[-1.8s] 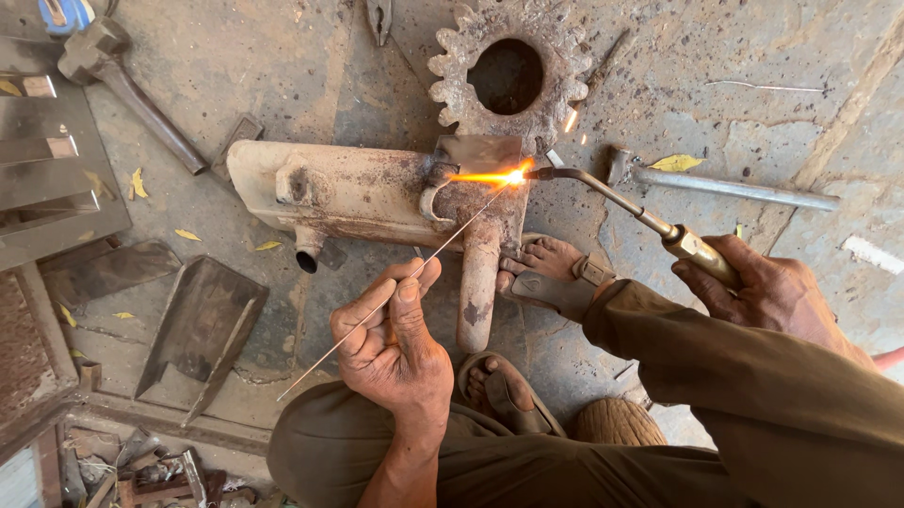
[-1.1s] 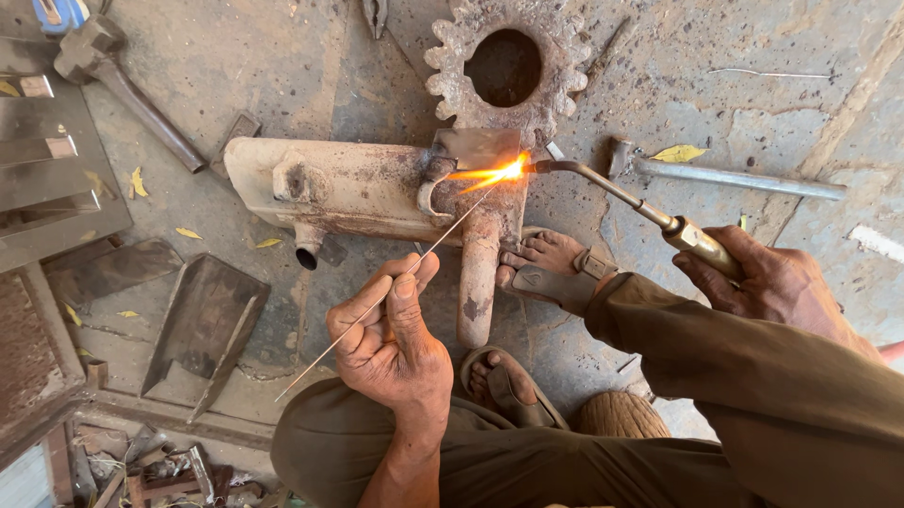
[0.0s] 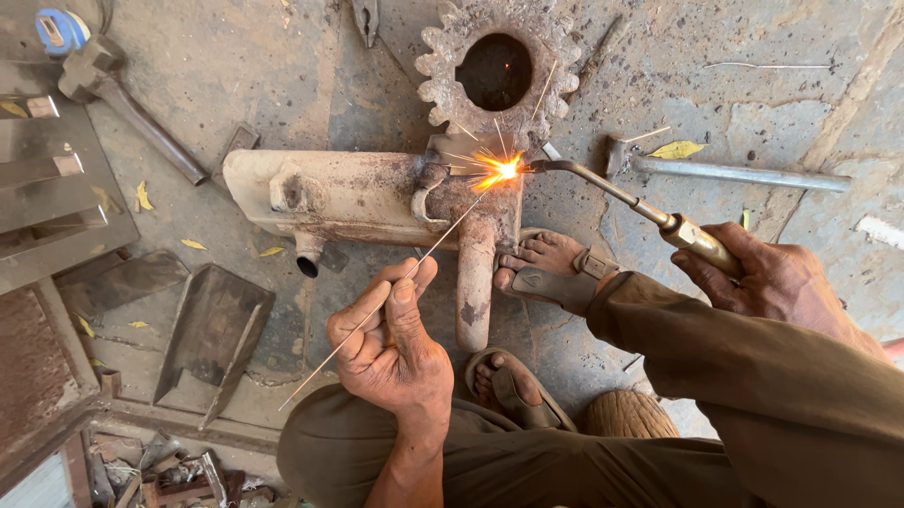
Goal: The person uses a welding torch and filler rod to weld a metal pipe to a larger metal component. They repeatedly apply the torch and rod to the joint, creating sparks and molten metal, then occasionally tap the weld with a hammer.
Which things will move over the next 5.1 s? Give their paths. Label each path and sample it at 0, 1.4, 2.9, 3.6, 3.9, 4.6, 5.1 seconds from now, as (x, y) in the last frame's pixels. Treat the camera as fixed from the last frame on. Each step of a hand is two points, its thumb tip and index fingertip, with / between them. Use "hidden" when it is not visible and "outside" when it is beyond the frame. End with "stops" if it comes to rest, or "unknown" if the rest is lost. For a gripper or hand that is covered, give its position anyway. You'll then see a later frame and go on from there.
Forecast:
brass gas welding torch: (670, 223) (665, 223) (663, 225) (683, 223) (688, 221) stops
left hand: (402, 288)/(387, 289) (406, 286)/(389, 285) (409, 297)/(392, 297) (400, 300)/(381, 298) (410, 294)/(394, 290) (417, 288)/(401, 285) (421, 289)/(401, 285)
right hand: (671, 282)/(682, 263) (669, 279)/(680, 263) (672, 280)/(683, 267) (688, 269)/(699, 256) (692, 265)/(704, 262) (695, 263)/(708, 253) (694, 261)/(707, 254)

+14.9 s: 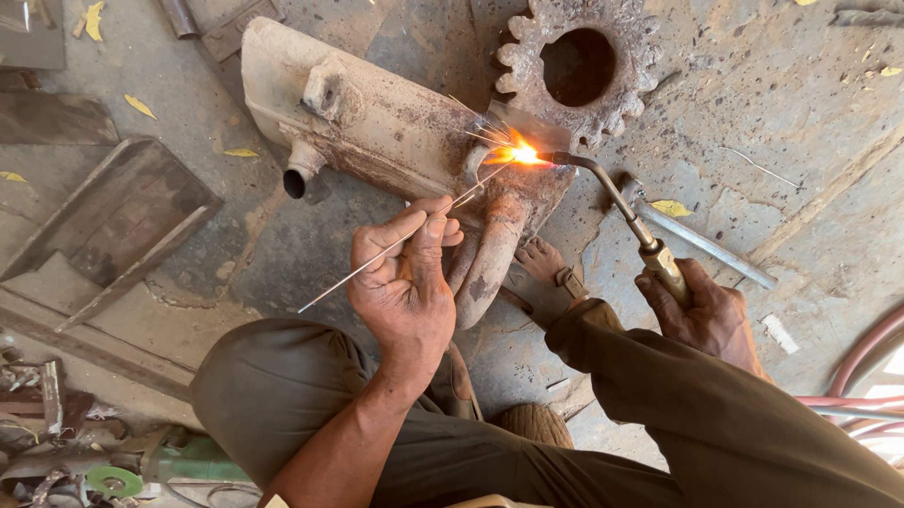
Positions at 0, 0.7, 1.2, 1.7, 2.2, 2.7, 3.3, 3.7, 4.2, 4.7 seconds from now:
right hand: (644, 284)/(654, 282) (642, 282)/(652, 280) (641, 280)/(652, 281) (640, 280)/(651, 277) (639, 280)/(649, 278) (637, 279)/(648, 275) (636, 277)/(646, 268) (637, 278)/(649, 274) (634, 277)/(645, 272) (633, 274)/(644, 267)

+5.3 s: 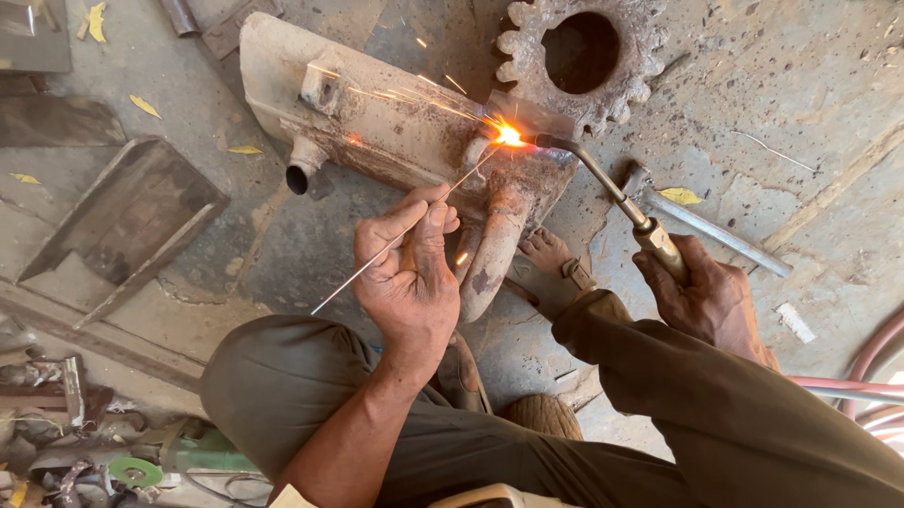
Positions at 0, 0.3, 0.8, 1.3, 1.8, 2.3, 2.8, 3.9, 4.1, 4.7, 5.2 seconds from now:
brass gas welding torch: (644, 224) (644, 226) (640, 222) (637, 220) (632, 222) (629, 226) (629, 226) (625, 225) stops
thin metal filler rod: (405, 231) (405, 230) (405, 229) (406, 226) (406, 230) (409, 231) (410, 233) (406, 236) (406, 238) (419, 244) (419, 246)
left hand: (439, 218)/(421, 210) (439, 214)/(419, 209) (438, 215)/(422, 208) (440, 214)/(425, 204) (438, 215)/(420, 210) (437, 219)/(419, 216) (439, 223)/(423, 218) (442, 218)/(425, 214) (445, 218)/(427, 212) (451, 220)/(434, 211) (456, 220)/(440, 210)
right hand: (642, 262)/(655, 254) (640, 264)/(654, 256) (640, 261)/(654, 250) (637, 259)/(650, 243) (633, 262)/(649, 244) (630, 266)/(648, 249) (630, 265)/(645, 248) (628, 268)/(641, 248) (627, 268)/(640, 250) stops

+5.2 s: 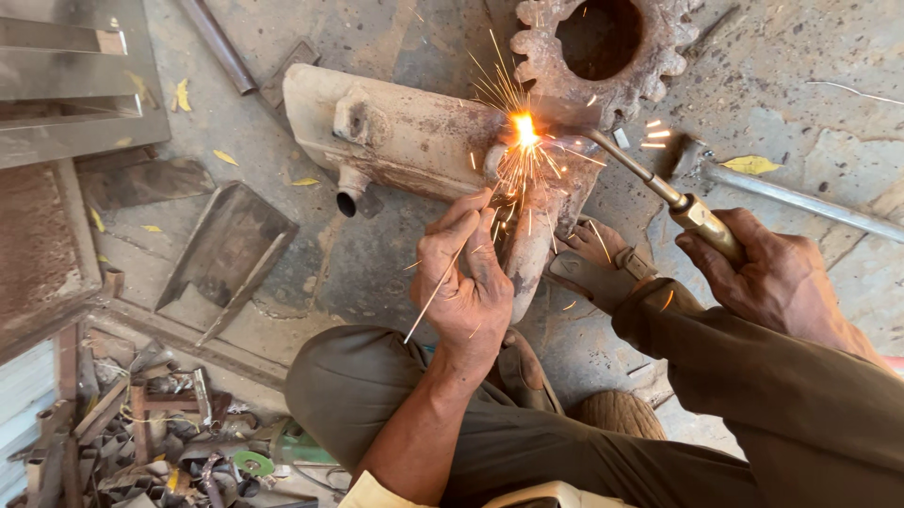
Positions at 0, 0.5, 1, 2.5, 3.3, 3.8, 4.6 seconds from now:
brass gas welding torch: (679, 202) (680, 205) (681, 202) (717, 205) (714, 208) (740, 207) (684, 214)
thin metal filler rod: (456, 254) (457, 257) (459, 255) (392, 137) (392, 143) (406, 207) (491, 263)
left hand: (490, 224)/(472, 217) (490, 225)/(471, 220) (489, 223)/(469, 220) (423, 145)/(397, 137) (420, 149)/(395, 137) (414, 211)/(386, 198) (505, 269)/(489, 272)
right hand: (687, 249)/(701, 232) (688, 252)/(703, 233) (688, 249)/(701, 233) (730, 278)/(752, 260) (728, 280)/(757, 274) (732, 242)/(743, 221) (660, 216)/(673, 193)

